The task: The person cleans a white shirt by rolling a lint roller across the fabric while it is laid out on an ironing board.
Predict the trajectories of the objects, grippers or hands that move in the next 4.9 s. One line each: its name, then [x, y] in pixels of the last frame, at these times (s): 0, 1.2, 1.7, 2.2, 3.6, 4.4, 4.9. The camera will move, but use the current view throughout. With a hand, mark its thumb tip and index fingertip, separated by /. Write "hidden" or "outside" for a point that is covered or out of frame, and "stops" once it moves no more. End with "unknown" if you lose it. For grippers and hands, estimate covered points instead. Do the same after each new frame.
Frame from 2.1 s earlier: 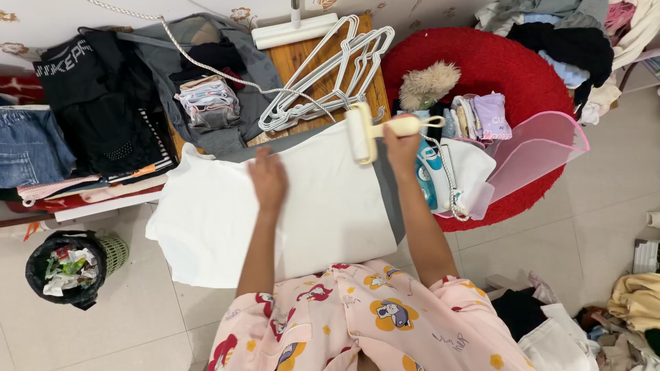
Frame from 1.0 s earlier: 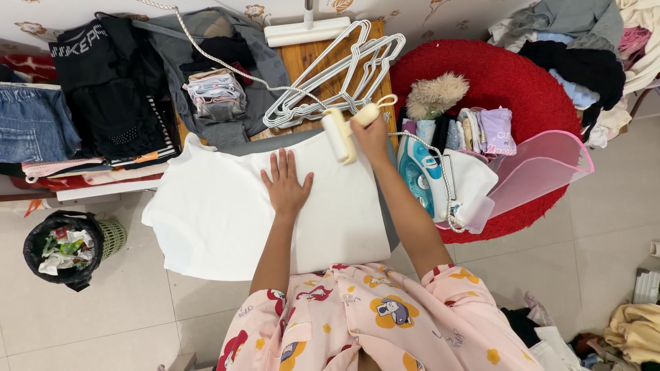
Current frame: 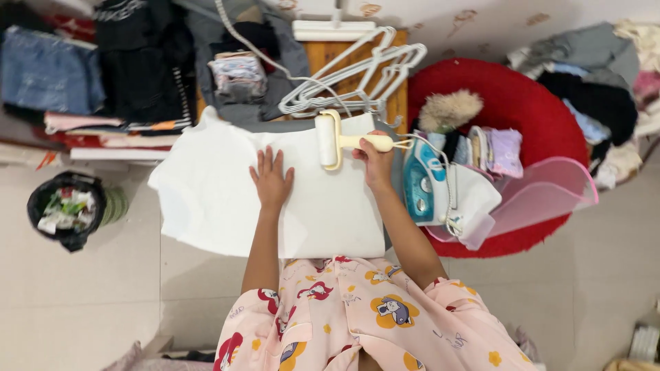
cream lint roller: [339, 141] [335, 144] [340, 145] [358, 159] [251, 143] [174, 162] [177, 191]
white shirt: [270, 196] [275, 187] [275, 186] [272, 188] [275, 193] [287, 190] [289, 191]
left hand: [292, 170]/[280, 152] [227, 203]/[211, 197] [215, 206]/[214, 205] [218, 221]/[215, 220] [239, 212]/[224, 201] [195, 232]/[195, 236] [194, 225]/[190, 228]
right hand: [363, 141]/[369, 136] [293, 134]/[287, 127] [299, 133]/[297, 128] [312, 155]/[311, 142] [269, 180]/[257, 171] [211, 191]/[190, 188] [207, 212]/[191, 209]

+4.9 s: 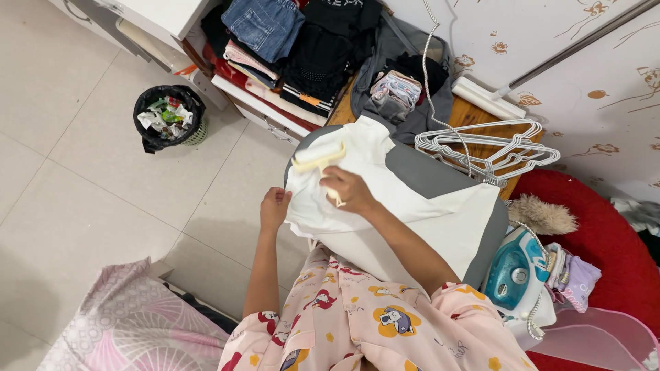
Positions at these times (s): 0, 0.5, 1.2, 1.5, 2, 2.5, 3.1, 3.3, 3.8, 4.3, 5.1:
cream lint roller: [321, 163] [321, 168] [418, 183] [424, 173] [405, 156] [417, 167] [436, 192] [427, 192] [381, 188] [353, 190] [352, 167]
white shirt: [379, 211] [383, 206] [373, 225] [372, 218] [375, 218] [384, 228] [379, 237] [377, 235] [374, 232] [378, 233] [386, 229]
left hand: [290, 193]/[283, 193] [292, 193]/[283, 186] [316, 159]/[310, 152] [310, 172]/[300, 167] [306, 185]/[302, 188] [339, 173]/[342, 169] [361, 165]/[355, 154] [360, 167]/[353, 158] [353, 152]/[351, 148] [341, 146]/[338, 133] [309, 198]/[301, 201]
right hand: [330, 193]/[323, 184] [323, 195]/[318, 183] [411, 210]/[417, 199] [422, 192]/[438, 186] [393, 177]/[403, 170] [405, 191]/[414, 183] [419, 215]/[429, 209] [410, 219]/[419, 213] [371, 216]/[380, 210] [347, 217]/[352, 210] [348, 190]/[353, 184]

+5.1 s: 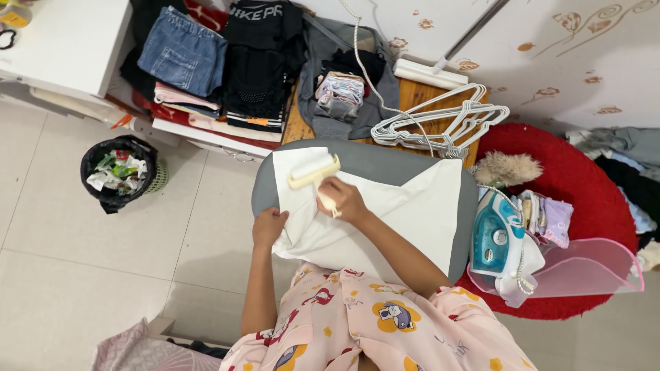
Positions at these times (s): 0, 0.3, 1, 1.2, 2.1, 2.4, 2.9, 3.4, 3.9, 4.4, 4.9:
cream lint roller: [316, 176] [308, 145] [281, 178] [279, 181] [288, 140] [308, 181] [299, 183] [269, 151] [299, 160] [307, 162] [376, 159]
left hand: [288, 213]/[280, 219] [285, 209]/[279, 214] [283, 218]/[269, 214] [283, 218]/[268, 214] [285, 218]/[271, 214] [286, 218]/[274, 218] [286, 218]/[275, 220] [285, 217]/[274, 221] [286, 217]/[276, 221] [283, 217]/[274, 216] [273, 193]/[273, 189]
right hand: [319, 199]/[322, 192] [313, 163]/[319, 152] [289, 200]/[288, 193] [286, 204]/[286, 197] [301, 162]/[303, 151] [326, 186]/[327, 172] [313, 191]/[313, 180] [298, 160]/[303, 150] [311, 166]/[310, 154] [325, 169]/[326, 158] [411, 177]/[413, 171]

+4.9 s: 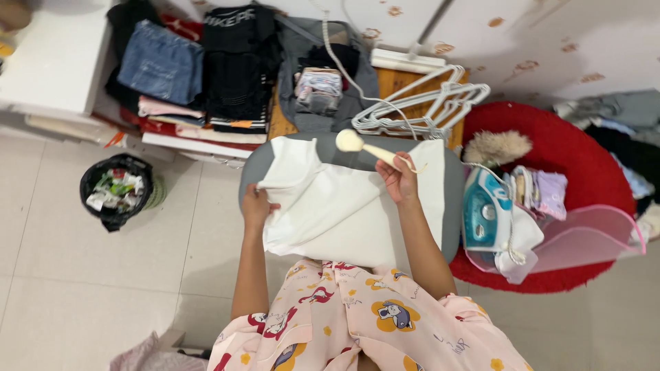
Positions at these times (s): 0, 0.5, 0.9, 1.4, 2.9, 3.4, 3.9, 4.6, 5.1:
cream lint roller: [361, 145] [429, 174] [478, 190] [473, 188] [339, 170] [365, 164] [354, 167] [335, 184] [322, 193]
white shirt: [349, 208] [363, 207] [402, 201] [390, 207] [377, 200] [376, 199] [373, 203] stops
left hand: [263, 190]/[263, 187] [337, 138]/[338, 131] [416, 136]/[423, 127] [417, 174]/[426, 158] [286, 185]/[279, 182] [279, 173]/[275, 170] [298, 209]/[285, 207] [286, 222]/[277, 217] [286, 232]/[283, 227]
right hand: [396, 159]/[399, 154] [463, 199]/[467, 194] [511, 221]/[515, 217] [506, 216]/[508, 212] [368, 176]/[371, 167] [395, 164]/[398, 157] [375, 171]/[380, 163] [359, 181]/[360, 173] [343, 187]/[344, 179]

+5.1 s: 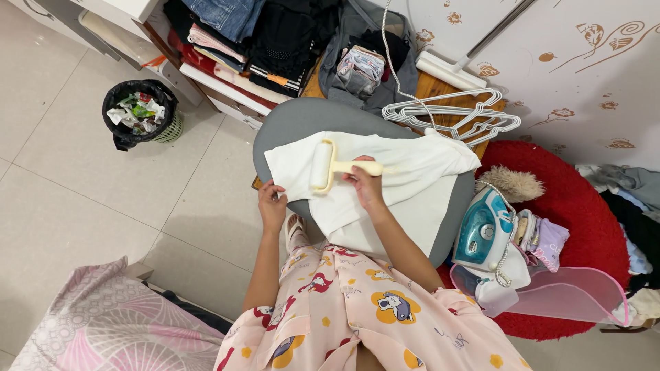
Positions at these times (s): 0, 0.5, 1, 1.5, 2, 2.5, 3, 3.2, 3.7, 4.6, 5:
cream lint roller: [332, 167] [322, 180] [316, 176] [286, 183] [318, 172] [305, 196] [295, 197] [273, 205] [337, 170] [302, 169] [295, 169]
left hand: [284, 196]/[283, 190] [283, 197]/[276, 175] [272, 185]/[269, 178] [247, 179]/[249, 174] [276, 202]/[277, 202] [291, 213]/[293, 214] [264, 211]/[266, 211] [252, 210]/[254, 210] [268, 182]/[265, 177] [274, 164]/[274, 167] [274, 165]/[275, 169]
right hand: [354, 167]/[358, 160] [335, 180]/[339, 174] [330, 176]/[333, 170] [297, 184]/[300, 176] [339, 166]/[343, 159] [318, 195]/[322, 188] [304, 197]/[307, 191] [279, 213]/[281, 204] [353, 170]/[358, 165] [315, 168]/[320, 164] [308, 167]/[313, 162]

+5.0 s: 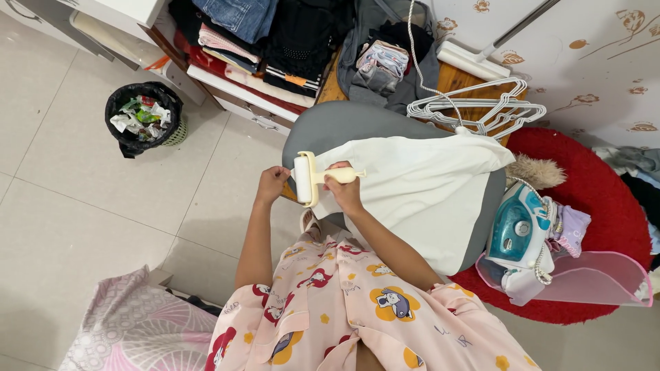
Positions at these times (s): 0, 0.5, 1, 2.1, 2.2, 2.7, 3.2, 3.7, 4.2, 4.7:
cream lint roller: [313, 178] [343, 179] [365, 173] [326, 163] [320, 161] [362, 152] [363, 165] [309, 163] [335, 172] [328, 171]
left hand: [288, 171]/[289, 175] [289, 175]/[286, 177] [310, 166]/[309, 161] [291, 181]/[289, 181] [290, 180]/[288, 180] [290, 178]/[289, 180] [293, 179]/[293, 183] [290, 179]/[292, 181] [289, 177]/[290, 179] [271, 179]/[271, 178]
right hand: [327, 175]/[331, 170] [357, 175]/[360, 170] [383, 175]/[389, 171] [341, 163]/[346, 159] [333, 160]/[338, 156] [383, 149]/[388, 145] [377, 161]/[381, 158] [323, 159]/[327, 154] [350, 164]/[352, 158] [346, 160]/[348, 155]

